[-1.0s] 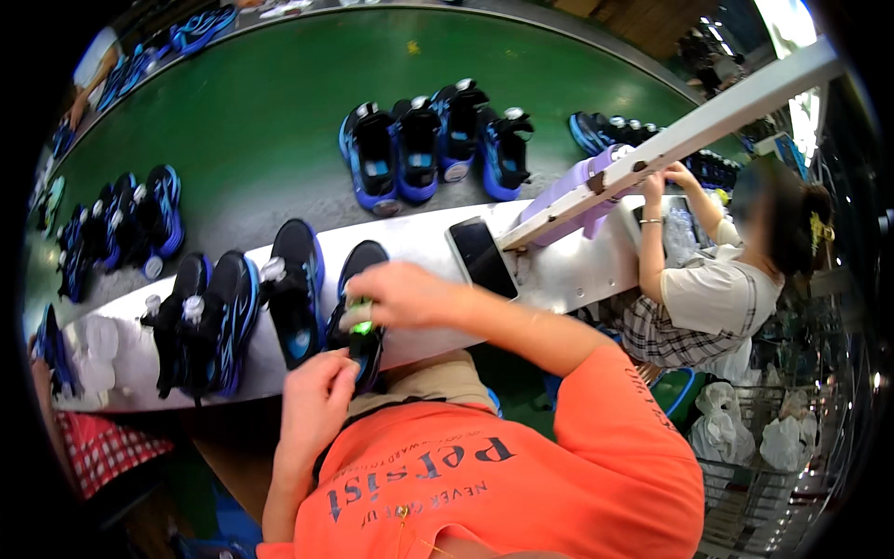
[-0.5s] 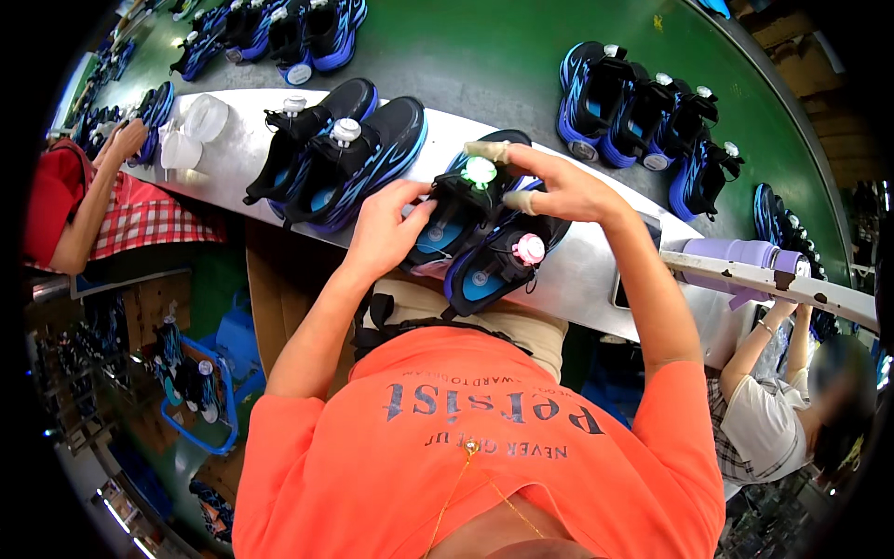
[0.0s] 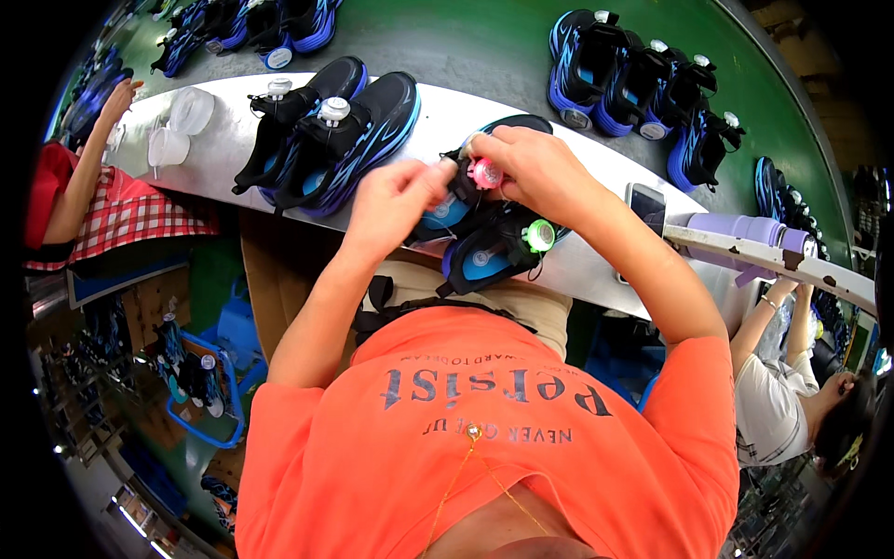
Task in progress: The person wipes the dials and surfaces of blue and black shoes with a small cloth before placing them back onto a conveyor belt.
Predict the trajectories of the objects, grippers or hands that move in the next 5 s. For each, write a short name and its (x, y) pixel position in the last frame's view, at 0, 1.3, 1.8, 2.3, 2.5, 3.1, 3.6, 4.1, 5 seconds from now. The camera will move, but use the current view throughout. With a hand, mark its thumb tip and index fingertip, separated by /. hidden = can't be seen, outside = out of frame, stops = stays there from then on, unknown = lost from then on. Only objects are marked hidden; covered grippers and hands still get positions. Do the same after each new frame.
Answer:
black and blue shoe with light-up dial: (506, 246) (532, 273) (534, 279) (553, 265) (553, 257) (558, 254) (557, 252) (552, 252) (547, 253)
black and blue shoe with light-up dial: (472, 182) (456, 200) stops
left hand: (446, 173)/(440, 196) (434, 209)/(439, 207) (478, 216)/(483, 196) (527, 277)/(536, 277) (528, 276)/(534, 276) (525, 277)/(537, 276) (531, 274)/(540, 279) (536, 271)/(541, 281) (523, 303)/(528, 302)
right hand: (498, 191)/(469, 153) (540, 266)/(531, 236) (542, 275)/(541, 243) (545, 267)/(542, 235) (540, 262)/(542, 227) (535, 271)/(541, 237) (535, 260)/(545, 233) (539, 267)/(535, 239) (541, 263)/(542, 225)

